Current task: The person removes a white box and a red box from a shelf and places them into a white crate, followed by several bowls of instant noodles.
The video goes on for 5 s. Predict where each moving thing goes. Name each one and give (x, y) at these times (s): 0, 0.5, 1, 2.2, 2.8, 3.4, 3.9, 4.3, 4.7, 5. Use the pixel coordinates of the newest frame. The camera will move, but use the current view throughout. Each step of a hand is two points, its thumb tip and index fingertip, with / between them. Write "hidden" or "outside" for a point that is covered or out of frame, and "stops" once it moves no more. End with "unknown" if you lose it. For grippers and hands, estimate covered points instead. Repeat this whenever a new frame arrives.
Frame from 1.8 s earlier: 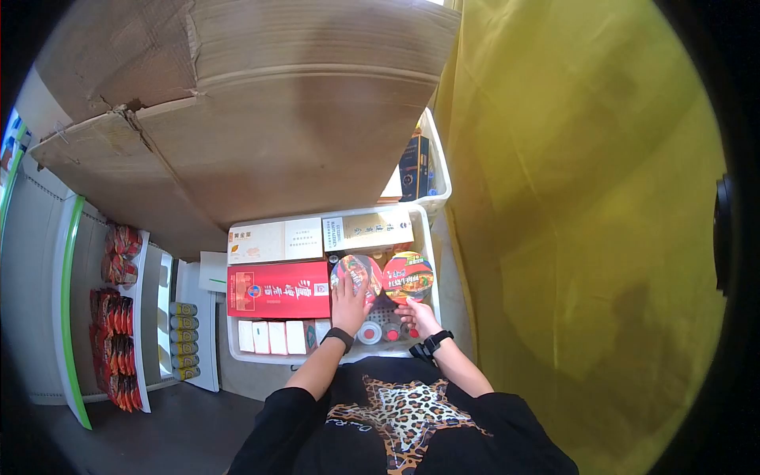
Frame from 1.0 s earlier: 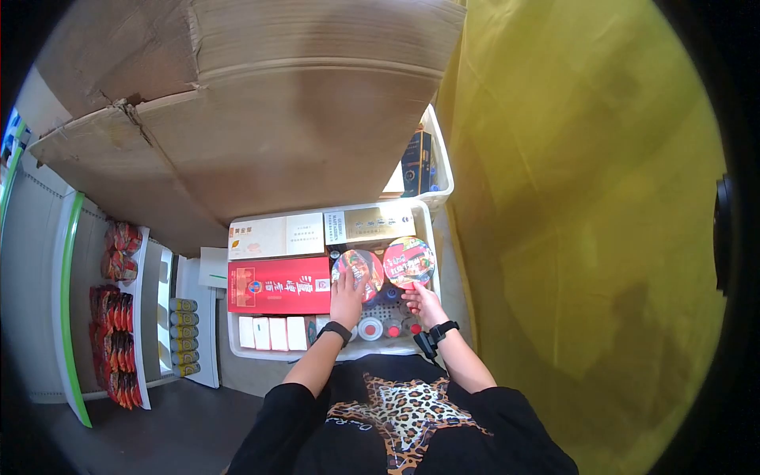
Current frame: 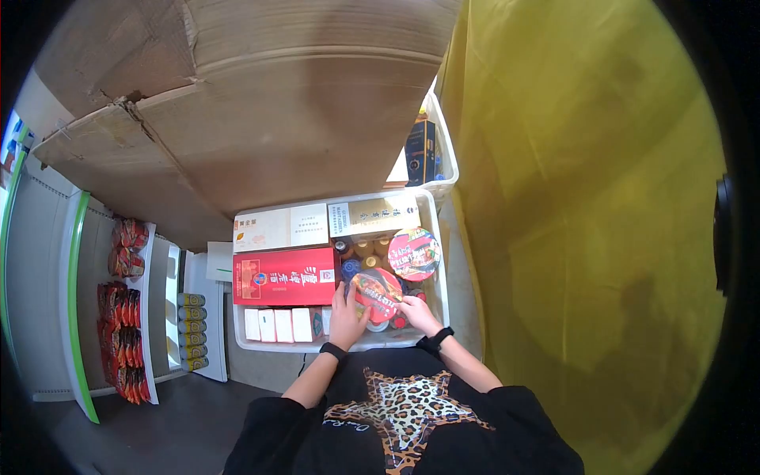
red instant noodle bowl: (375, 296) (408, 314) (414, 312) stops
left hand: (369, 308)/(354, 284) (394, 316)/(389, 304) (399, 317)/(390, 301) (306, 358)/(302, 347) (217, 422)/(219, 416) (194, 418)/(199, 415) (163, 396)/(167, 395) (157, 385)/(162, 384) (133, 309)/(136, 307) (130, 283)/(138, 284)
right hand: (398, 304)/(398, 307) (431, 319)/(436, 322) (430, 324)/(436, 324) (362, 355)/(370, 355) (258, 400)/(266, 395) (205, 362)/(211, 364) (176, 320)/(181, 323) (186, 314)/(191, 317) (188, 299)/(192, 302) (174, 301)/(182, 301)

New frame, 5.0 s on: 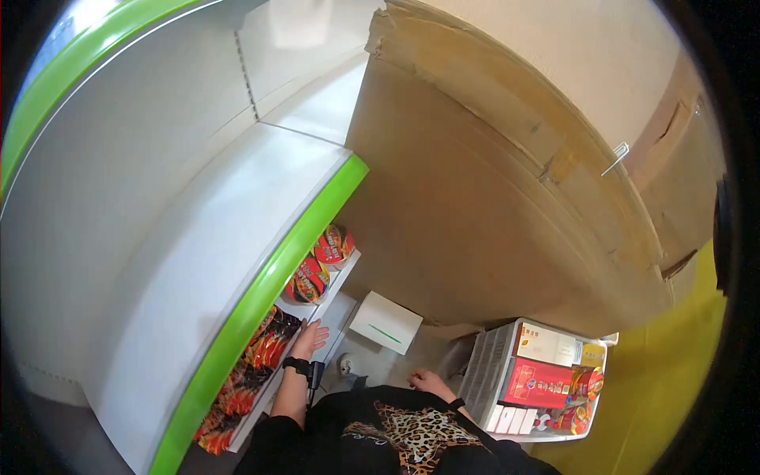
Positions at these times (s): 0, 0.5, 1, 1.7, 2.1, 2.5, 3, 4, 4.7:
red instant noodle bowl: (306, 281) (303, 282) (396, 382) (470, 455) (476, 440) (476, 440) outside outside (577, 442)
left hand: (318, 319)/(315, 319) (296, 292)/(296, 295) (377, 381)/(380, 377) (464, 441)/(463, 440) (475, 429)/(482, 422) (476, 428)/(477, 425) outside/(515, 471) outside/(548, 474) (583, 439)/(574, 434)
right hand: (409, 377)/(410, 378) (393, 390)/(396, 389) (423, 411)/(427, 407) (472, 469)/(477, 460) (477, 456)/(487, 448) (479, 456)/(486, 449) outside outside (585, 444)/(580, 443)

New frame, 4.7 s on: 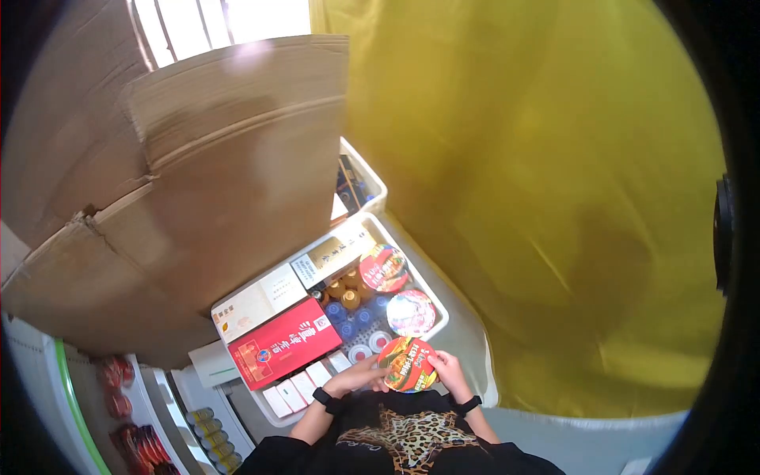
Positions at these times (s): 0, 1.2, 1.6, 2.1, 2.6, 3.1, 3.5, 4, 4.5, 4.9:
red instant noodle bowl: (407, 365) (360, 231) (355, 224) stops
left hand: (390, 371)/(390, 360) (357, 245)/(345, 241) (359, 247)/(351, 240) (366, 291)/(365, 284) (334, 362)/(327, 356) (304, 426)/(295, 418) outside outside outside outside
right hand: (429, 356)/(425, 353) (385, 227)/(376, 215) (382, 234)/(375, 215) (421, 262)/(416, 261) (398, 318)/(398, 322) (369, 362)/(369, 363) (320, 430)/(320, 429) (294, 473)/(295, 469) outside (187, 451)/(190, 451)

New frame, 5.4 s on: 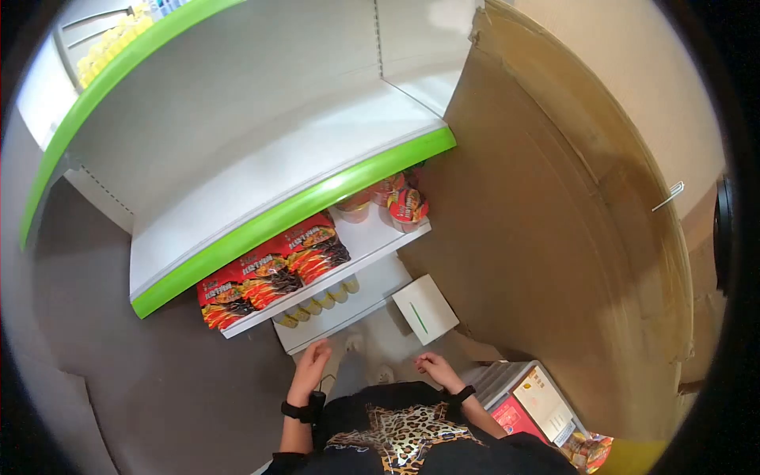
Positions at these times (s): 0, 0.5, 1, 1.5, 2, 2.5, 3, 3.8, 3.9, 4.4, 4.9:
red instant noodle bowl: (407, 208) (407, 208) (407, 208) (407, 208) (408, 218) (417, 275) (425, 298) (432, 469) outside outside outside
left hand: (327, 352)/(326, 342) (367, 284)/(369, 278) (393, 233)/(396, 234) (391, 211)/(386, 208) (392, 220)/(389, 225) (407, 263)/(402, 269) (416, 279)/(410, 282) (437, 443)/(431, 436) (424, 464)/(419, 457) outside outside
right hand: (418, 360)/(415, 362) (440, 329)/(437, 330) (435, 254)/(436, 253) (409, 229)/(423, 229) (418, 215)/(417, 217) (431, 278)/(427, 289) (438, 312)/(436, 315) outside outside outside outside

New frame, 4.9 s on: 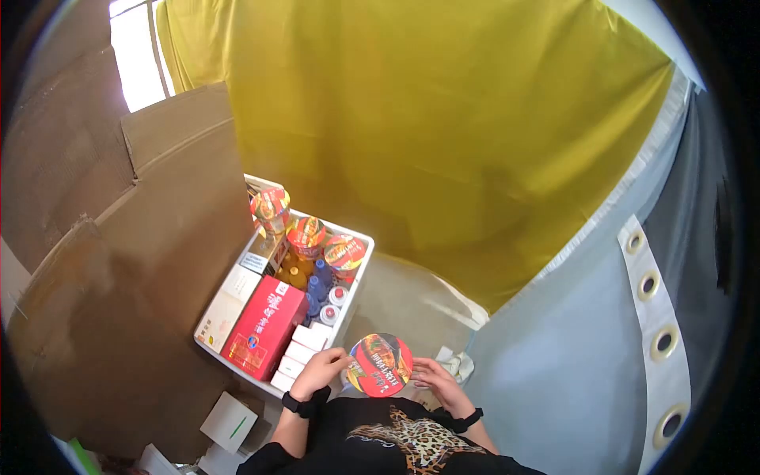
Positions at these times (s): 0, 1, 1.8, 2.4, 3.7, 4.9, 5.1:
red instant noodle bowl: (380, 365) (336, 310) (305, 250) (289, 252) (291, 264) stops
left hand: (351, 359)/(345, 367) (313, 321)/(314, 330) (291, 270)/(295, 279) (288, 260)/(284, 270) (323, 277)/(299, 267) (305, 337)/(295, 341) (304, 366)/(293, 370)
right hand: (420, 373)/(414, 360) (365, 304)/(361, 300) (320, 236)/(314, 237) (306, 243)/(300, 248) (325, 244)/(323, 251) (324, 293)/(324, 300) (320, 312)/(321, 319)

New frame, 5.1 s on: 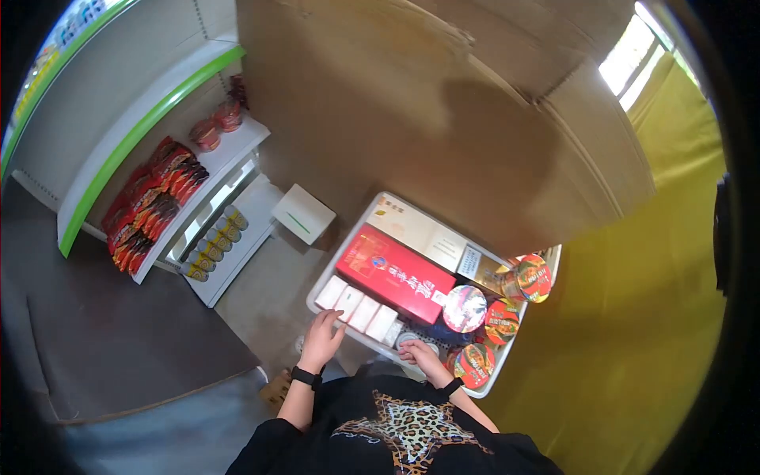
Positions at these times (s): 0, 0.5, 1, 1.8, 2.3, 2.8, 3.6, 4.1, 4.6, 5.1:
left hand: (344, 327)/(341, 313) (211, 320)/(208, 309) (183, 362)/(180, 356) (148, 272)/(146, 268) (164, 250)/(162, 248) (190, 185)/(192, 181) (204, 152)/(207, 157) stops
right hand: (407, 346)/(400, 344) (293, 327)/(289, 327) (245, 312)/(246, 315) (233, 195)/(233, 201) (246, 178)/(247, 185) (271, 171)/(270, 175) (210, 141)/(215, 140) (207, 127)/(208, 132) (208, 138)/(210, 142) (221, 144)/(225, 148)

